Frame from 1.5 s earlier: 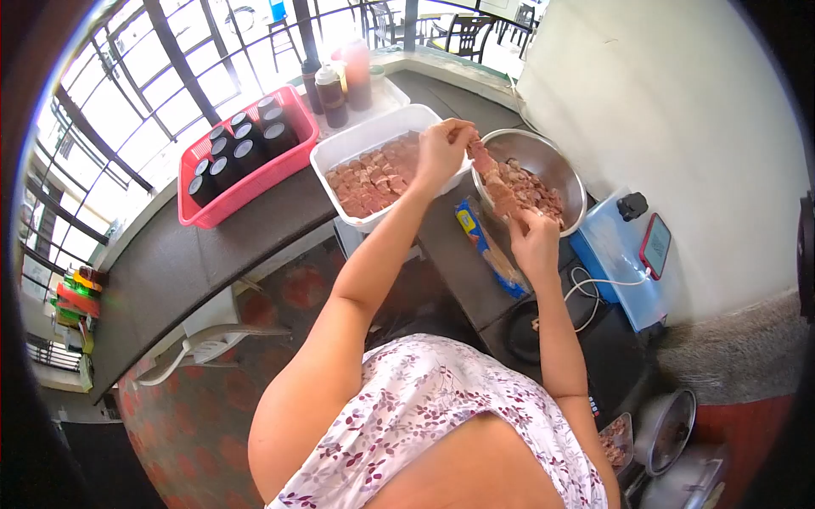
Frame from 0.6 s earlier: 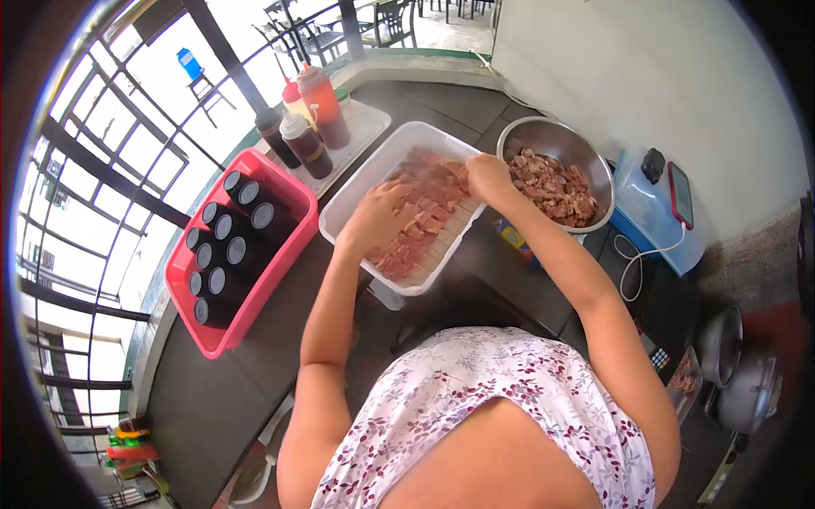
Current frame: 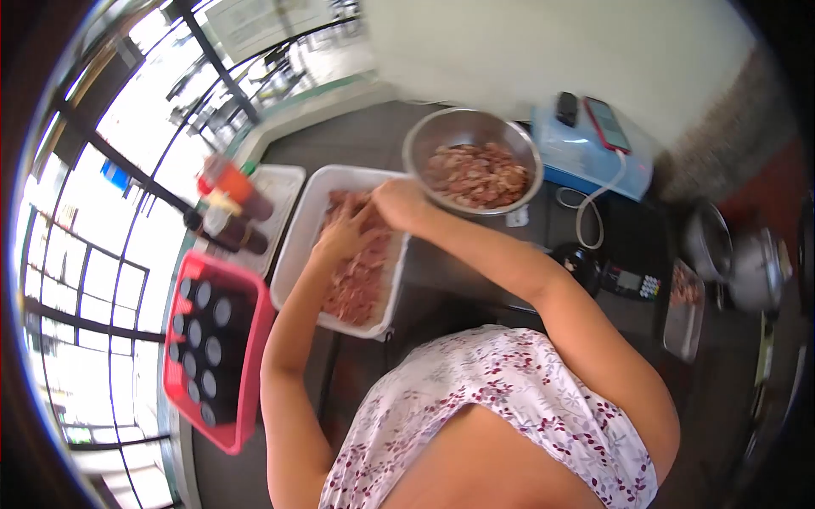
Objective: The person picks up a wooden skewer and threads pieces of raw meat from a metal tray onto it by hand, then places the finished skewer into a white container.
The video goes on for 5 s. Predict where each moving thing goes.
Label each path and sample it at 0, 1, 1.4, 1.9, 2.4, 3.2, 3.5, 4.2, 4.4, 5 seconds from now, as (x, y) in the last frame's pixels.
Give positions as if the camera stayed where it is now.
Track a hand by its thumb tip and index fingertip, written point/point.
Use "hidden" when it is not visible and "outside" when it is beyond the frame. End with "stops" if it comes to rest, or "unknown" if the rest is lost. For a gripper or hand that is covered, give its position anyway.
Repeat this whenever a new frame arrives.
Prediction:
wooden skewer: hidden hidden hidden hidden hidden hidden (521, 244) (609, 243) (675, 299) (705, 370)
blue and yellow skewer packet: (474, 241) (474, 241) (474, 241) (474, 241) (474, 241) (479, 248) (476, 246) (479, 242) (493, 239) (505, 243)
left hand: (380, 231)/(374, 199) (371, 177)/(370, 160) (479, 168)/(467, 148) (673, 276)/(671, 261) (578, 286)/(569, 283) (509, 254)/(512, 241) (507, 252)/(511, 238) (504, 242)/(508, 226) (524, 242)/(532, 226) (703, 284)/(704, 283)
right hand: (388, 201)/(387, 198) (668, 325)/(677, 314) (722, 343)/(729, 336) (717, 307)/(721, 298) (636, 289)/(631, 285) (543, 241)/(541, 242) (533, 247)/(532, 246) (654, 258)/(653, 256) (720, 307)/(720, 308) (702, 379)/(699, 370)

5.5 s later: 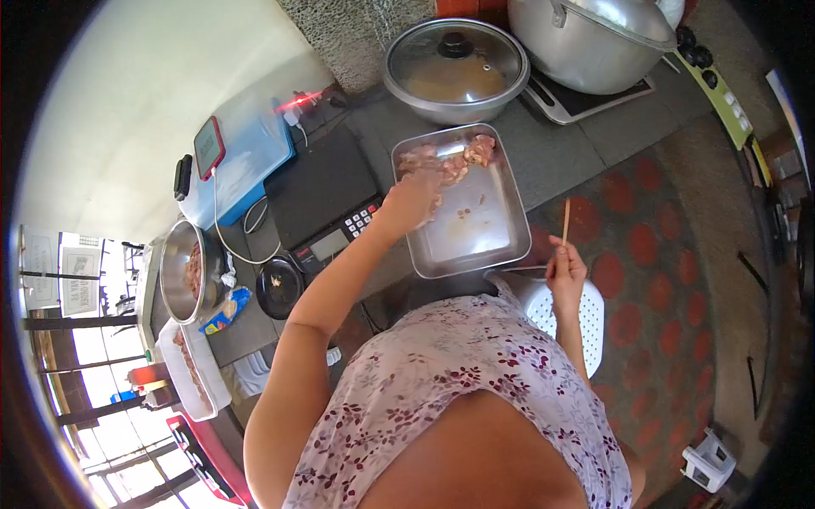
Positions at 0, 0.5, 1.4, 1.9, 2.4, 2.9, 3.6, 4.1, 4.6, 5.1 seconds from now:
wooden skewer: (565, 227) (535, 221) (530, 223) (540, 220) (540, 219) (550, 216) (552, 213) (542, 212) (508, 222) (496, 233)
small dark meat piece: hidden hidden hidden hidden hidden hidden (467, 194) (494, 237) stops
left hand: (432, 206)/(436, 181) (458, 235)/(462, 220) (447, 243)/(456, 226) (418, 228)/(438, 219) (450, 245)/(463, 225) (450, 220)/(450, 214) (462, 194)/(459, 192) (461, 217)/(450, 209) (465, 201)/(468, 194) (460, 192)/(467, 187)
right hand: (562, 243)/(551, 236) (532, 237)/(521, 232) (529, 238)/(517, 232) (541, 237)/(530, 230) (540, 239)/(531, 228) (550, 238)/(542, 225) (552, 237)/(543, 223) (549, 235)/(539, 227) (529, 243)/(519, 233) (519, 259)/(509, 240)

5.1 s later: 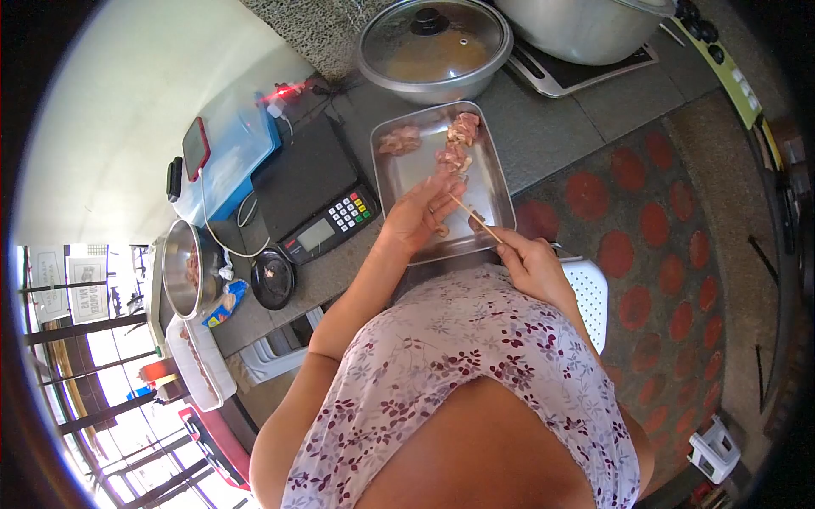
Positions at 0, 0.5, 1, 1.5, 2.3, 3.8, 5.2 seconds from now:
wooden skewer: (476, 219) (479, 218) (479, 217) (477, 217) (476, 220) (470, 213) (449, 194)
right hand: (502, 246)/(491, 226) (505, 243)/(493, 223) (506, 242)/(494, 223) (501, 243)/(490, 224) (499, 242)/(488, 226) (488, 238)/(476, 224) (479, 230)/(470, 233)

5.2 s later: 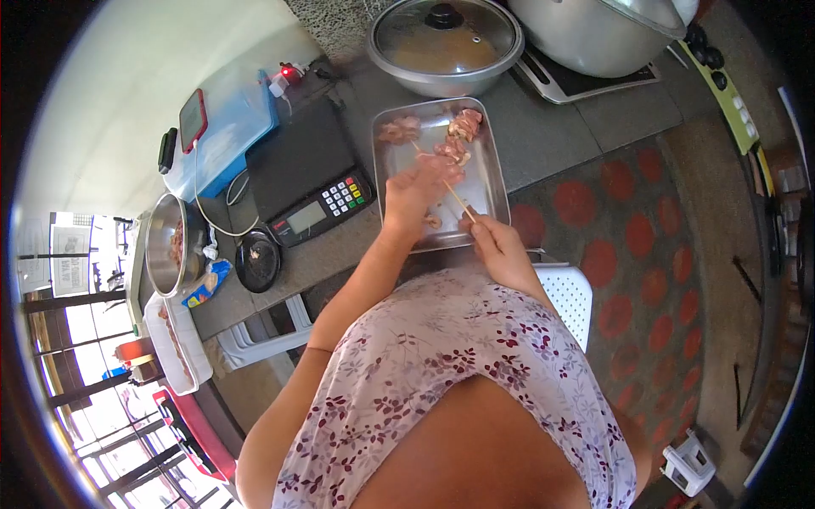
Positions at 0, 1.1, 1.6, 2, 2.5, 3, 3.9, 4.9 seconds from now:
wooden skewer: (448, 186) (437, 154) (438, 153) (443, 146) (440, 144) (467, 127) (549, 320) (557, 324)
pink meat piece with white fat: (441, 171) (462, 187) (465, 189) (466, 186) (468, 185) (499, 173) (539, 337) (548, 342)
white perforated plastic stool: (565, 302) (565, 302) (565, 302) (565, 302) (565, 302) (565, 302) (545, 344) (529, 332)
left hand: (433, 157)/(445, 159) (460, 176)/(470, 178) (462, 180)/(467, 171) (470, 191)/(475, 180) (460, 166)/(469, 169) (414, 164)/(415, 159) (465, 235)/(464, 228) (396, 210)/(389, 202)
right hand: (475, 224)/(466, 226) (472, 200)/(462, 207) (474, 203)/(462, 211) (476, 201)/(465, 208) (478, 198)/(465, 211) (506, 186)/(495, 194) (532, 341)/(542, 339) (545, 340)/(541, 344)

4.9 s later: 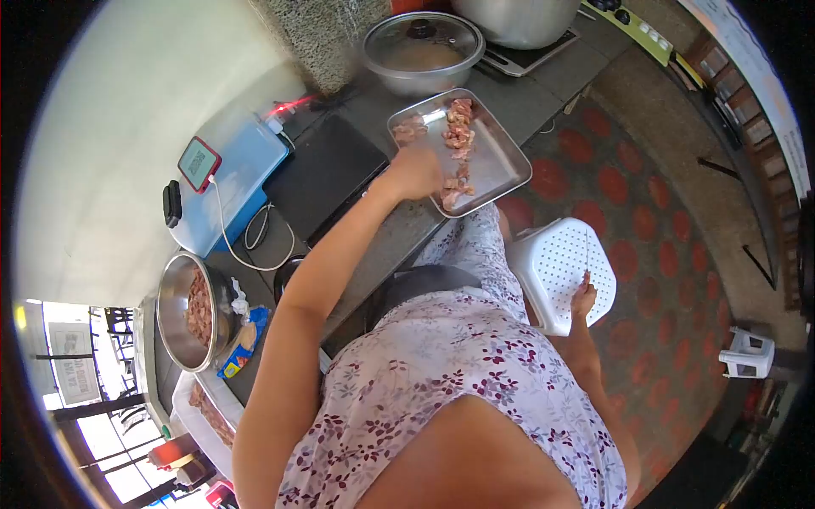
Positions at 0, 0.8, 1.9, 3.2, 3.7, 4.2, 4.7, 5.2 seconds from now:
wooden skewer: (587, 258) (563, 119) (530, 134) (512, 129) (503, 147) (505, 158) (512, 137) (512, 133)
pink meat piece with white fat: (587, 277) (575, 154) (567, 143) (551, 141) (546, 156) (540, 162) (550, 148) (551, 144)
white perforated plastic stool: (569, 274) (561, 254) hidden hidden hidden hidden hidden hidden
left hand: (441, 180)/(430, 179) (443, 156)/(455, 162) (465, 173)/(461, 167) (447, 166)/(449, 156) (455, 150)/(454, 149) (452, 151)/(447, 149) (463, 162)/(457, 162) (467, 164)/(463, 165)
right hand: (584, 275)/(582, 284) (580, 162)/(569, 161) (574, 141)/(565, 145) (556, 141)/(548, 141) (555, 155)/(550, 163) (548, 159)/(545, 166) (561, 149)/(556, 155) (561, 143)/(556, 152)

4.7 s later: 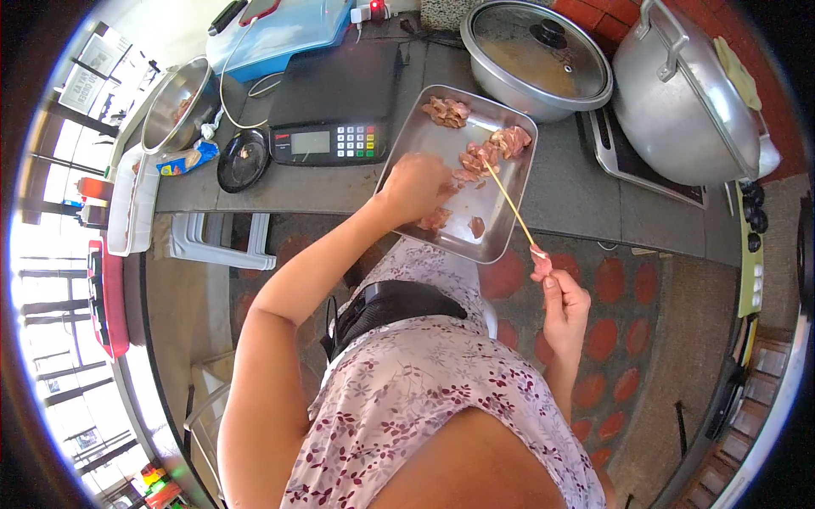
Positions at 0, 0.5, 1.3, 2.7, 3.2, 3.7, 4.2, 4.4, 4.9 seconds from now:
wooden skewer: (514, 211) (515, 206) (511, 211) (481, 223) (507, 217) (485, 228) (474, 227) stops
pink meat piece with white fat: (540, 262) (541, 260) (539, 264) (512, 268) (538, 270) (519, 274) (506, 272) (504, 271) (499, 269)
left hand: (448, 184)/(445, 179) (439, 189)/(439, 187) (432, 176)/(430, 176) (433, 161)/(436, 172) (429, 209)/(428, 204) (433, 166)/(443, 170) (432, 162)/(437, 159) (434, 160)/(441, 157) (441, 162)/(443, 158)
right hand: (548, 275)/(538, 275) (550, 271)/(538, 272) (546, 275)/(536, 275) (521, 278)/(512, 279) (545, 282)/(536, 285) (530, 284)/(520, 287) (516, 283)/(506, 287) (514, 282)/(504, 284) (508, 280)/(499, 284)

